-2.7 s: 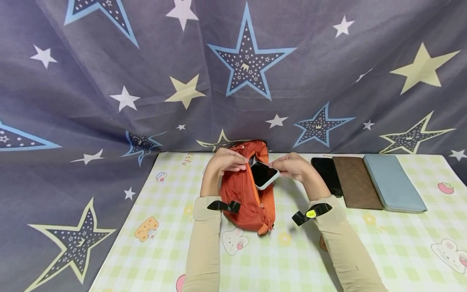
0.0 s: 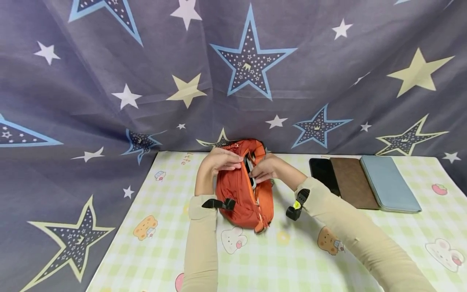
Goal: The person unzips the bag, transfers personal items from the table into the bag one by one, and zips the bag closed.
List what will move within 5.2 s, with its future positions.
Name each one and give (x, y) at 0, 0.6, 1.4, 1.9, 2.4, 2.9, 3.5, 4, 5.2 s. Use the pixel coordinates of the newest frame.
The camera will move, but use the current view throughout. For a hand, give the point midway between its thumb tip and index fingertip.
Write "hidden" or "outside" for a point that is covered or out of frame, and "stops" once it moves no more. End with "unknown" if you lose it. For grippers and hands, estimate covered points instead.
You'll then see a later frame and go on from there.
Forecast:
phone with white case: (250, 174) (249, 171) (249, 177) (250, 177) (252, 180) stops
black smartphone: (325, 175) (325, 175) (325, 175) (325, 175) (325, 175) (325, 175) (325, 175) (324, 177) (317, 182)
right hand: (244, 174) (244, 179) (248, 181) (250, 183) (247, 181) (248, 176) (300, 154) (310, 164) (299, 174)

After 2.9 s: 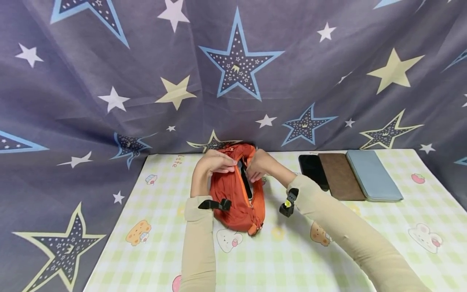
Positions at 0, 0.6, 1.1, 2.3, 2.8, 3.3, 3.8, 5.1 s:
black smartphone: (314, 172) (314, 172) (313, 173) (306, 178) stops
right hand: (240, 175) (289, 152) (300, 161) (289, 171) (295, 167) (296, 173) (296, 174) (304, 173)

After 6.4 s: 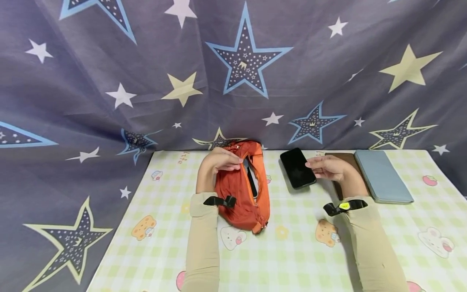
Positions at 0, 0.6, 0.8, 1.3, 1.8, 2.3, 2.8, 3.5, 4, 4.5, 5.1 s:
black smartphone: (298, 168) (280, 161) (277, 159) (275, 165) (270, 177) (263, 181) (261, 180) (259, 177) (257, 176) (256, 175) (255, 173)
right hand: (300, 164) (282, 152) (277, 152) (275, 156) (266, 167) (258, 173) (262, 175) (260, 173) (260, 171) (258, 173) (257, 169)

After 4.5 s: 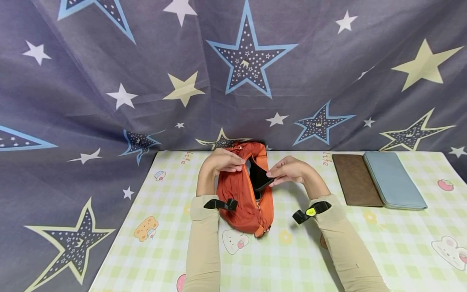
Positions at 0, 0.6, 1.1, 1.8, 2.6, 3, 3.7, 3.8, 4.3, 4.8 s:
right hand: (262, 175) (260, 170) (258, 169) (256, 174) (253, 178) (252, 181) (250, 184) stops

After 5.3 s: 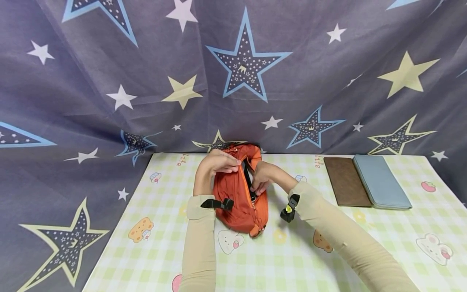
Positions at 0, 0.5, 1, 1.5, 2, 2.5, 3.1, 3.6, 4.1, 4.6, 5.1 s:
orange waist bag: (242, 191) (241, 192) (241, 191) (240, 190) (240, 190) (241, 190) (243, 189) (251, 184) (266, 165) (270, 170) (271, 171)
left hand: (234, 162) (235, 162) (236, 163) (235, 158) (233, 141) (238, 145) (242, 146) (231, 141) (219, 138) (226, 157) (233, 149)
right hand: (245, 189) (246, 189) (248, 188) (249, 183) (250, 198) (248, 215) (250, 216) (275, 204) (300, 165) (302, 159) (299, 164)

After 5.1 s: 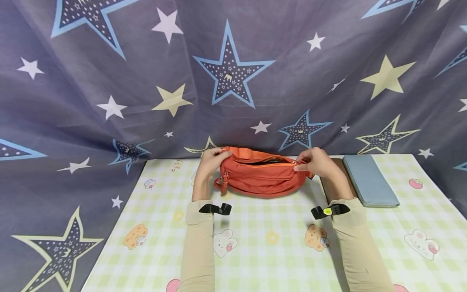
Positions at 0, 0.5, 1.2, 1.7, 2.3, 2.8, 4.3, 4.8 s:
orange waist bag: (262, 174) (258, 161) (257, 170) (257, 171) (250, 172) (254, 172) (251, 174) (256, 175)
left hand: (224, 153) (210, 150) (212, 161) (209, 157) (284, 151) (288, 155) (282, 159) (276, 154)
right hand: (289, 166) (289, 152) (287, 159) (286, 159) (286, 158) (287, 156) (286, 158) (283, 159)

